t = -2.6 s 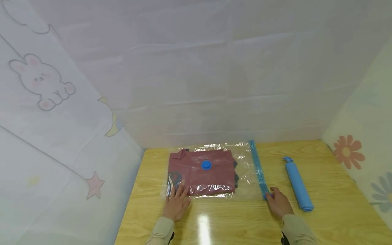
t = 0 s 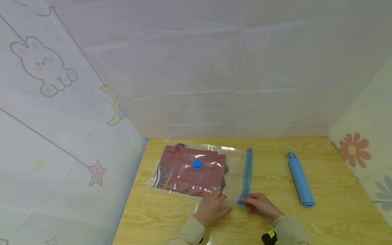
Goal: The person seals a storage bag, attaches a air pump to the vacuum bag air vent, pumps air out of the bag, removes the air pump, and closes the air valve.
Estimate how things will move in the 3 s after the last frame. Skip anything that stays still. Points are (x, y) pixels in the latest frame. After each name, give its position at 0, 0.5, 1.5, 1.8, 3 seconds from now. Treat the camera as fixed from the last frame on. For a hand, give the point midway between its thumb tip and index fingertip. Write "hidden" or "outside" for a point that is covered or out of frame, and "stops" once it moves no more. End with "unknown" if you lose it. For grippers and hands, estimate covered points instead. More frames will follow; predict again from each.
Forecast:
small blue sealing clip: (241, 201) (239, 198) (240, 197) (241, 197) (246, 193)
left hand: (232, 204) (237, 202) (240, 202) (240, 201) (242, 200)
right hand: (247, 202) (244, 200) (245, 201) (245, 201) (253, 195)

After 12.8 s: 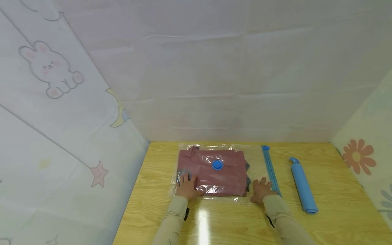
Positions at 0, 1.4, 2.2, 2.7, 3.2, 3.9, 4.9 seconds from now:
left hand: (204, 182) (222, 164) stops

